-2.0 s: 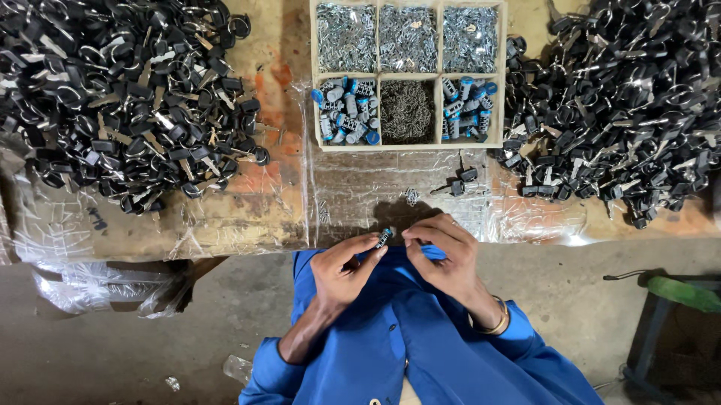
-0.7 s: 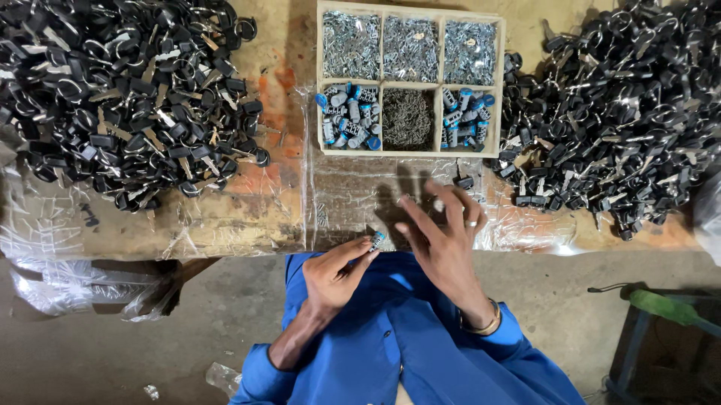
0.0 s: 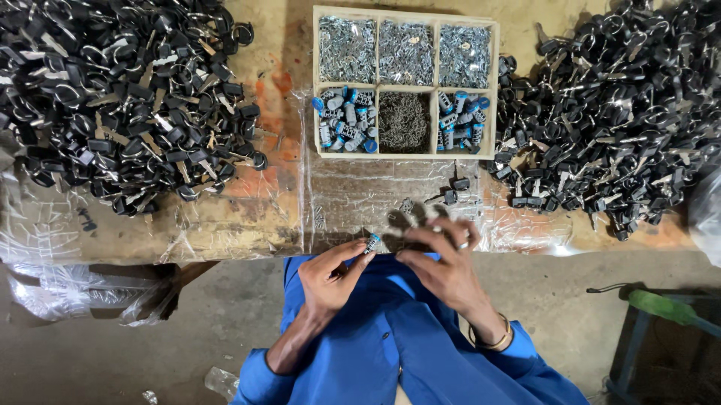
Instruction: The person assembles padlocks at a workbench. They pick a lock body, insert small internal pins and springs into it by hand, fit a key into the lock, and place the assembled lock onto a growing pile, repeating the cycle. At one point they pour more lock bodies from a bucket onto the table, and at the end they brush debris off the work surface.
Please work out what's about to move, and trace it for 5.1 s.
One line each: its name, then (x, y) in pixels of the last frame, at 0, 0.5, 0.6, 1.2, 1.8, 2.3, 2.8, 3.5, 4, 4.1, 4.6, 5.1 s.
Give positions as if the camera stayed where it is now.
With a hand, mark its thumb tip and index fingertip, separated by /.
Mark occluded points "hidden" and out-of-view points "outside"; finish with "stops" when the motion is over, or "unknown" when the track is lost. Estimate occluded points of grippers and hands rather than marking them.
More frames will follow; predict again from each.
grey lock cylinder with blue cap: (372, 243) (372, 243) (373, 242) (391, 266) (380, 253) (383, 266) hidden hidden hidden hidden hidden hidden
black-headed keys on a ring: (454, 191) (454, 191) (454, 191) (454, 191) (432, 245) hidden hidden hidden hidden hidden hidden hidden
black-headed keys on a ring: hidden hidden hidden hidden hidden hidden (530, 153) (519, 176) (460, 179) (461, 178) (449, 172) (449, 172)
left hand: (368, 255)/(361, 246) (368, 255)/(362, 244) (367, 256)/(363, 245) (388, 277)/(389, 265) (373, 255)/(376, 245) (383, 270)/(378, 257) (393, 269)/(385, 255) (388, 260)/(384, 252) (386, 259)/(383, 253) (387, 260)/(384, 252) (387, 254)/(384, 250) (387, 252)/(385, 243)
right hand: (398, 263)/(398, 251) (382, 254)/(383, 244) (380, 255)/(385, 245) (396, 258)/(402, 243) (431, 254)/(436, 238) (403, 276)/(403, 268) (532, 158)/(556, 141) (530, 180)/(539, 168) (449, 194)/(441, 181) (448, 194)/(440, 178) (452, 150)/(451, 136) (407, 73)/(382, 21)

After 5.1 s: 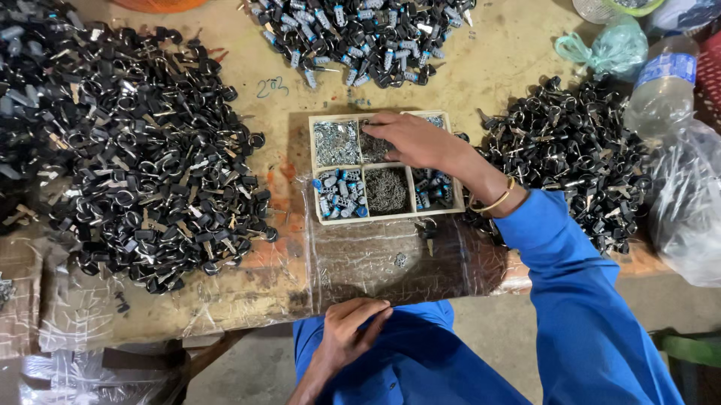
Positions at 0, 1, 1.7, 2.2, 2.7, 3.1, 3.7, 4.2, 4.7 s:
pinch of small silver lock wafers: hidden hidden (384, 139) (386, 138) (389, 136) (394, 154) (391, 215) (388, 269) (388, 269)
left hand: (388, 313)/(385, 304) (388, 307)/(386, 300) (381, 283)/(379, 278) (345, 270)/(358, 248) (347, 266)/(353, 233) (347, 267)/(354, 235) (362, 273)/(378, 230) (357, 277)/(378, 235) (350, 271)/(368, 235)
right hand: (384, 159)/(360, 126) (387, 161)/(370, 141) (377, 150)/(370, 138) (381, 149)/(371, 142) (382, 148)/(372, 139) (385, 165)/(377, 159) (389, 284)/(379, 276) (403, 271)/(390, 263) (386, 156)/(375, 139)

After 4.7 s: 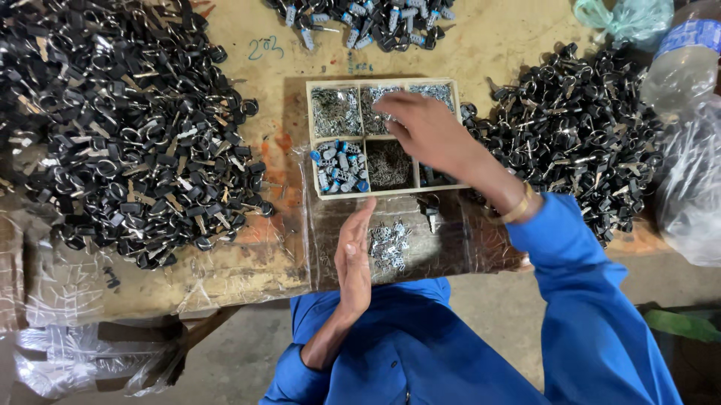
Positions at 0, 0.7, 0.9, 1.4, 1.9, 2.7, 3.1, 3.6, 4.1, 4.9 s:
pinch of small silver lock wafers: hidden hidden (385, 116) (394, 104) (401, 226) (389, 226) stops
left hand: (348, 246)/(367, 209) (348, 244)/(362, 215) (348, 244)/(361, 216) (348, 243)/(360, 215) (365, 254)/(371, 202) (344, 264)/(363, 203) (342, 264)/(360, 205) (340, 269)/(359, 205) stops
right hand: (387, 126)/(376, 107) (382, 126)/(373, 111) (385, 126)/(377, 115) (385, 118)/(377, 107) (397, 240)/(385, 233) (399, 236)/(395, 224) (369, 290)/(375, 233) (388, 294)/(388, 254) (401, 295)/(398, 280) (372, 303)/(372, 257)

